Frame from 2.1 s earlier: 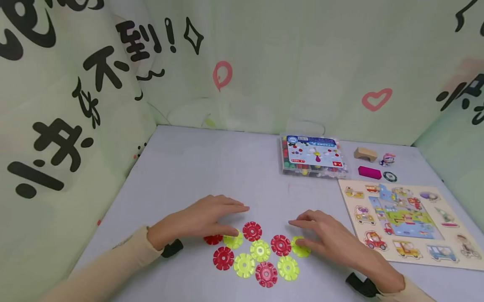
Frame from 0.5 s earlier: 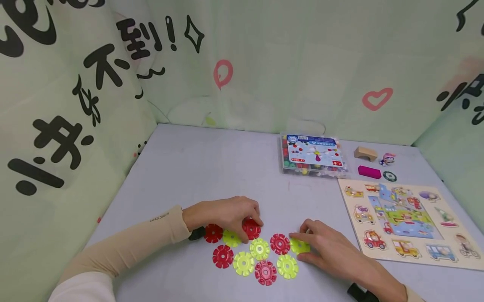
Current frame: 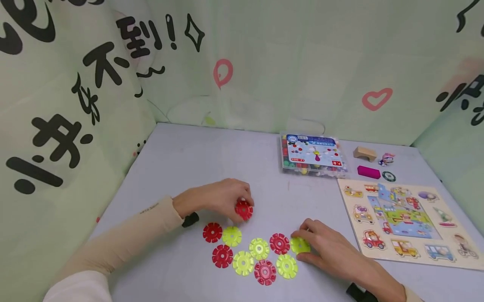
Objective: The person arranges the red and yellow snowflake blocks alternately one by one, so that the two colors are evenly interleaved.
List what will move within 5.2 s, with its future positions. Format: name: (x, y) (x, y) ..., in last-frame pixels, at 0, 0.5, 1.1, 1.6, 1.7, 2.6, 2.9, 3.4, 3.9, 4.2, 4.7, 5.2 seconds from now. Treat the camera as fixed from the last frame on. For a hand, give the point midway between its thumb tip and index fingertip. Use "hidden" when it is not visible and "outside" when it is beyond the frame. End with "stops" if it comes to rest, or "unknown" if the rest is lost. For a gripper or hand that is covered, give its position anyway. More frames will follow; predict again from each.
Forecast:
red snowflake block: (244, 210) (174, 175) (170, 175) (170, 175) (170, 176) (169, 175) (168, 176) (170, 175) (169, 176) (168, 176) (173, 174) (173, 174)
yellow snowflake block: (300, 245) (301, 245) (301, 245) (302, 247) (303, 246) (199, 175) (185, 175) stops
left hand: (252, 215) (188, 176) (181, 176) (182, 176) (182, 176) (181, 175) (181, 176) (182, 176) (182, 175) (182, 175) (188, 175) (196, 177)
right hand: (299, 247) (300, 247) (298, 247) (300, 249) (301, 247) (202, 176) (189, 176) (192, 177) (193, 176) (193, 177) (212, 219) (215, 233)

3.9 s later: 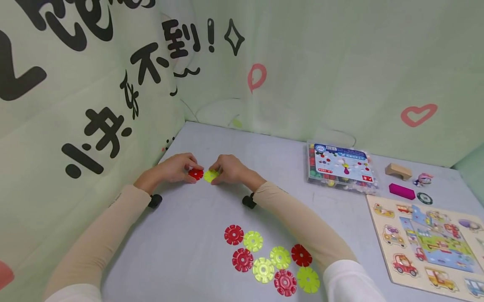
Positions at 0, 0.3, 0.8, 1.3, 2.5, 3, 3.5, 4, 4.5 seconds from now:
red snowflake block: (234, 235) (234, 235) (234, 235) (233, 237) (233, 237) (238, 207) (229, 177) stops
left hand: (207, 174) (207, 174) (213, 174) (221, 177) stops
right hand: (218, 176) (218, 177) (236, 220) (238, 235) (235, 240) (242, 209) (233, 179) (230, 180) (238, 186)

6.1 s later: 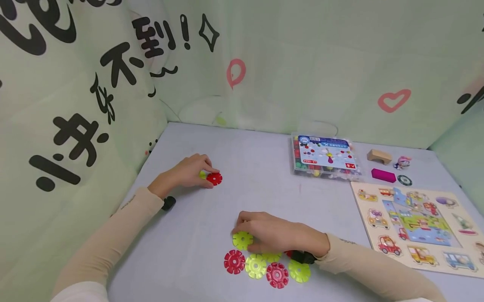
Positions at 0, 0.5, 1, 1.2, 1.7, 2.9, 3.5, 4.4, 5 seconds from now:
yellow snowflake block: (243, 240) (246, 240) (240, 195) (232, 180) stops
red snowflake block: (234, 262) (234, 262) (234, 262) (234, 262) (234, 262) (234, 262) (234, 262) (234, 261) (254, 183)
left hand: (223, 178) (223, 178) (223, 178) (223, 178) (223, 178) (226, 179) (237, 180) stops
right hand: (245, 242) (248, 243) (243, 196) (237, 182) (234, 182) (235, 227) (237, 264) (236, 263) (254, 187)

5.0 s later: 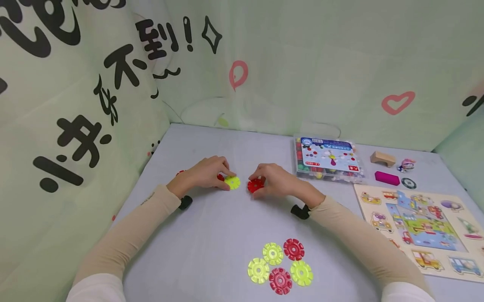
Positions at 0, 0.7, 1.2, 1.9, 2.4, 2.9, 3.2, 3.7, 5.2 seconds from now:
yellow snowflake block: (273, 253) (273, 253) (273, 253) (273, 253) (272, 252) (271, 249) (271, 249) (271, 251) (265, 186)
left hand: (240, 182) (240, 182) (240, 181) (244, 182) (258, 185) stops
right hand: (256, 188) (251, 185) (251, 186) (261, 208) (274, 252) (273, 250) (273, 251) (271, 254) (267, 188)

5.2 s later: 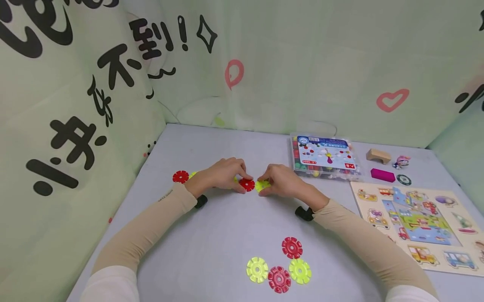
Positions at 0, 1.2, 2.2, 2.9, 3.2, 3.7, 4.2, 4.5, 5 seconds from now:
red snowflake block: (292, 247) (293, 247) (291, 241) (285, 211) (281, 190) stops
left hand: (255, 185) (270, 188) (269, 188) (270, 188) (270, 188) (270, 188) (273, 188) (286, 191) (287, 192)
right hand: (264, 187) (293, 248) (291, 243) (286, 213) (283, 192) (281, 191) (280, 209) (264, 258) (260, 268)

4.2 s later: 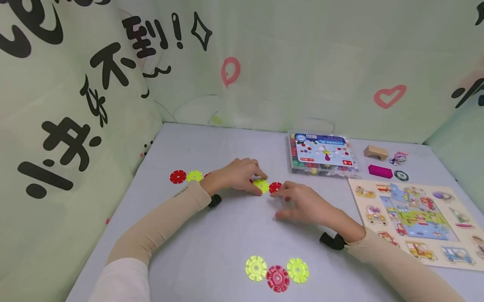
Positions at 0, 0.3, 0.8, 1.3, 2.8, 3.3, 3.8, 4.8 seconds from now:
yellow snowflake block: (256, 268) (256, 268) (257, 265) (256, 267) (294, 192) stops
left hand: (271, 186) (284, 189) (285, 190) unknown
right hand: (278, 208) (262, 257) (259, 266) (258, 271) (295, 194) (296, 195) (281, 272) (278, 286)

